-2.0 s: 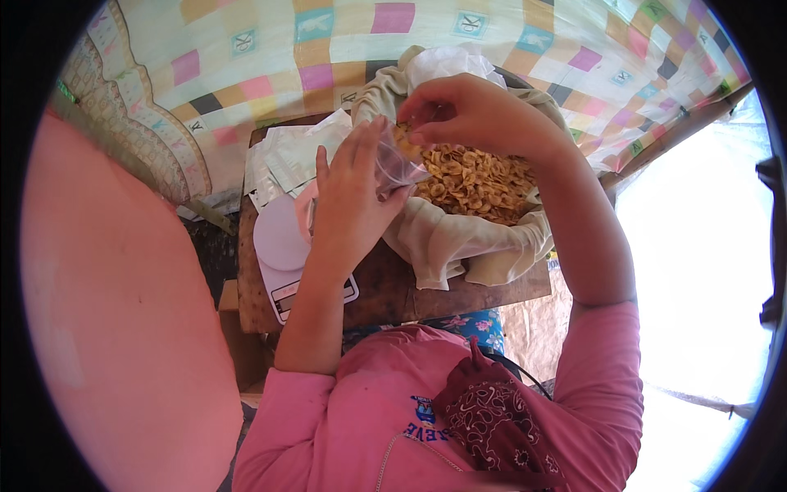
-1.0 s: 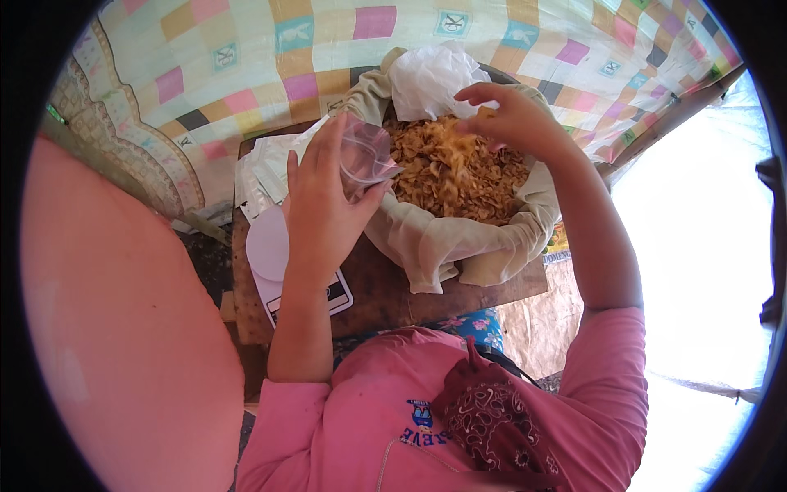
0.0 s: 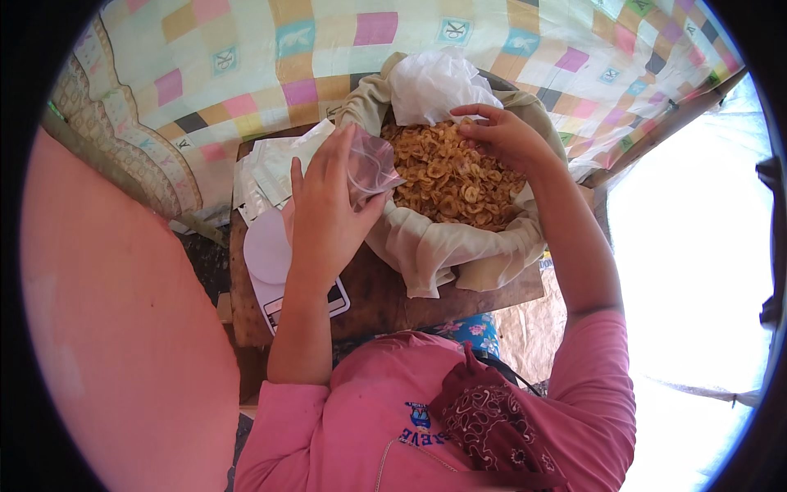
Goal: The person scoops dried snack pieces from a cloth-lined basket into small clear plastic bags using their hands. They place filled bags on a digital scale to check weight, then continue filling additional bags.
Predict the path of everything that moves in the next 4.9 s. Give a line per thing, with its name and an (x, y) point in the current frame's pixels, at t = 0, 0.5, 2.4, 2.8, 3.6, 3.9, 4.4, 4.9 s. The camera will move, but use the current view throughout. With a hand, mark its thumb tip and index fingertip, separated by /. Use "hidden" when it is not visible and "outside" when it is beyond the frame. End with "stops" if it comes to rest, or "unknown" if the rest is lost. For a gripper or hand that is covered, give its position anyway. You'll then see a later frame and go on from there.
clear plastic zip bag: (368, 167) (391, 161) (402, 168) (400, 164) (392, 162) (391, 161) hidden hidden
golden dried snack chip: (466, 124) (399, 141) hidden hidden hidden hidden hidden hidden
left hand: (375, 192)/(352, 126) (397, 183)/(374, 114) (409, 196)/(394, 122) (402, 192)/(390, 118) (399, 191)/(382, 118) (398, 191)/(381, 116) unknown
right hand: (459, 128)/(453, 120) (421, 122)/(404, 113) (478, 144)/(467, 140) (489, 131)/(484, 125) (517, 134)/(508, 129) (506, 134)/(487, 123) (488, 162)/(479, 137) (500, 147)/(483, 137)

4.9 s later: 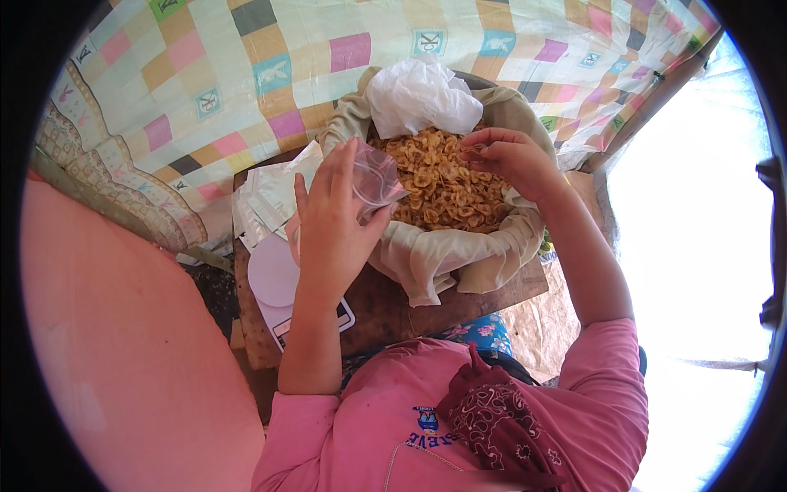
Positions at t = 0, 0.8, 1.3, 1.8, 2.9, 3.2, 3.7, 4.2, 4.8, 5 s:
clear plastic zip bag: hidden hidden (369, 181) (370, 181) (395, 178) (393, 177) (376, 168) (353, 162) (340, 167) (353, 169)
right hand: (482, 150)/(463, 142) (461, 179)/(454, 166) (460, 165)/(450, 152) (464, 154)/(458, 139) (469, 131)/(465, 134) (449, 129)/(443, 129) (431, 118)/(418, 110) (434, 202)/(451, 175) (440, 138)/(428, 133) (430, 137)/(425, 132)

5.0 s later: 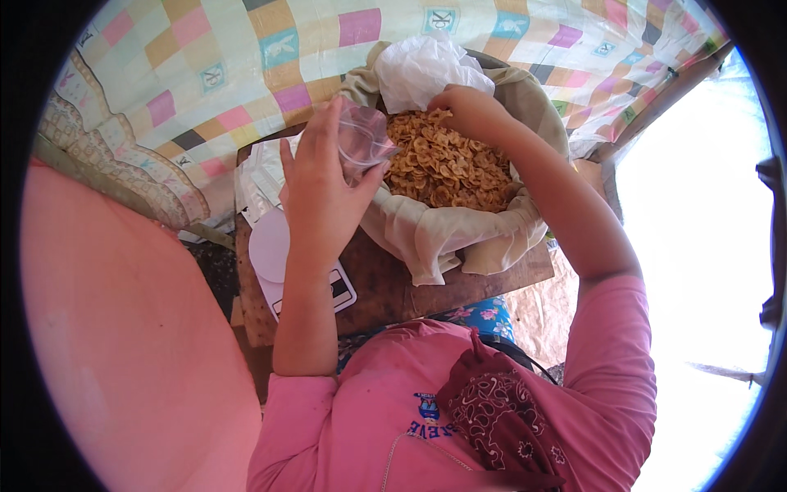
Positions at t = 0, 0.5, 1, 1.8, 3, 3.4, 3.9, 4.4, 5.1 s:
clear plastic zip bag: (359, 141) (369, 146) (373, 144) (378, 141) (345, 120) (326, 125) (335, 132) (374, 142) (385, 131)
golden dried snack chip: hidden (443, 97) (454, 93) (467, 92) hidden hidden hidden hidden hidden
right hand: (440, 115)/(434, 109) (449, 92)/(435, 88) (454, 92)/(448, 85) (471, 81)/(464, 82) (431, 164)/(424, 130) (417, 130)/(403, 116) (453, 111)/(440, 99) (464, 136)/(465, 130) (430, 94)/(419, 91)

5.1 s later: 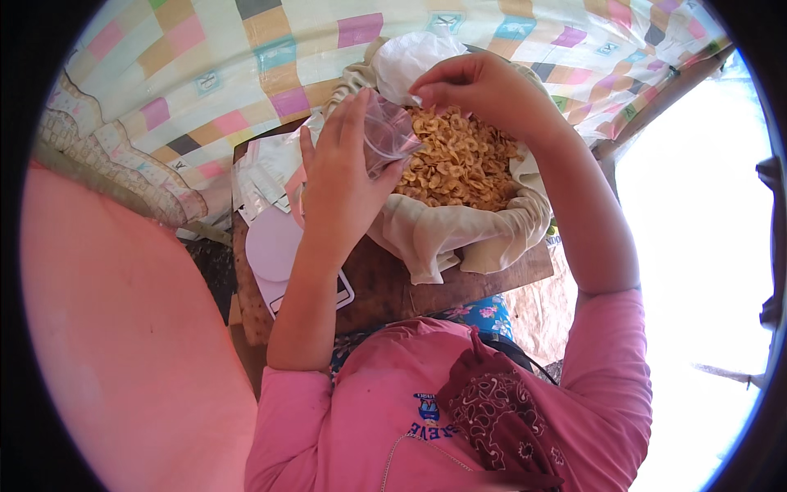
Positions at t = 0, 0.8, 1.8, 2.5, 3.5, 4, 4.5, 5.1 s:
right hand: (430, 99)/(418, 95) (457, 151)/(462, 153) (468, 130)/(467, 122) (443, 107)/(446, 107) (447, 91)/(439, 84) (451, 92)/(449, 90) (433, 165)/(424, 135) (455, 101)/(446, 93)

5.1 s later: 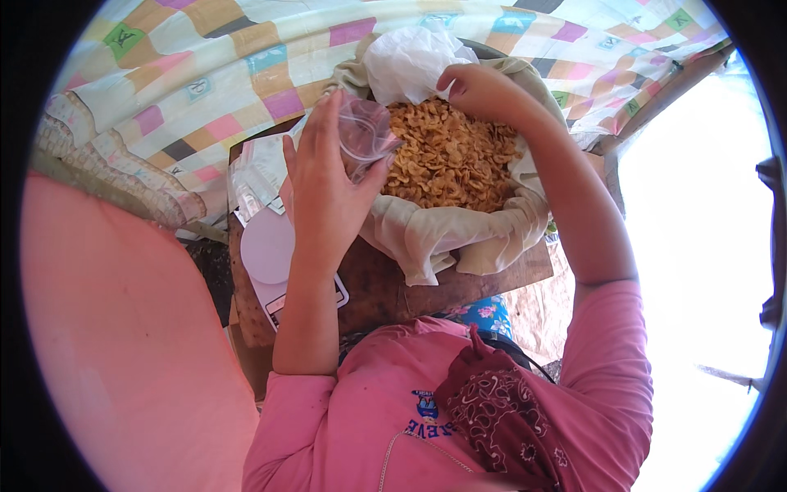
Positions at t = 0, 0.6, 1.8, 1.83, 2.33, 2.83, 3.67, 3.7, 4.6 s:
clear plastic zip bag: (360, 137) (361, 139) (380, 123) (380, 122) (357, 121) (329, 122) (363, 150) (361, 149) (340, 150)
left hand: (378, 157)/(340, 93) (375, 159)/(339, 95) (388, 143)/(365, 76) (387, 143)/(364, 77) (369, 143)/(340, 78) (352, 145)/(301, 81) (371, 171)/(337, 108) (371, 171)/(335, 108) (362, 174)/(317, 113)
right hand: (449, 101)/(440, 92) (434, 120)/(434, 118) (436, 117)/(436, 114) (434, 107)/(434, 104) (463, 190)/(474, 141) (435, 115)/(425, 97) (401, 90)/(392, 83) (399, 89)/(392, 81) (411, 153)/(397, 146)

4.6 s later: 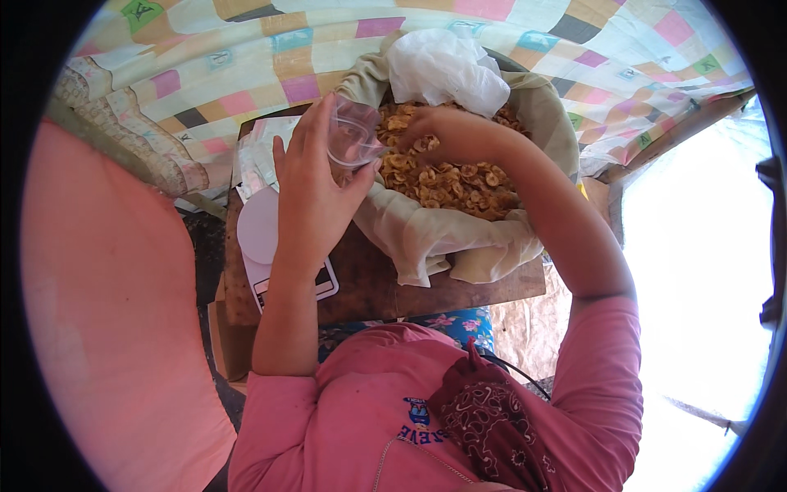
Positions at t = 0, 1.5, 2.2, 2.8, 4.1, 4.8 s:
clear plastic zip bag: (350, 137) (365, 147) (367, 143) (379, 132) (237, 193) (234, 217)
left hand: (368, 164)/(333, 96) (379, 167)/(348, 104) (379, 165)/(351, 100) (390, 155)/(364, 87) (266, 181)/(191, 155) (243, 202)/(153, 216)
right hand: (420, 153)/(407, 143) (439, 134)/(432, 129) (439, 98)/(432, 88) (429, 91)/(419, 91) (454, 148)/(478, 139) (447, 157)/(430, 129)

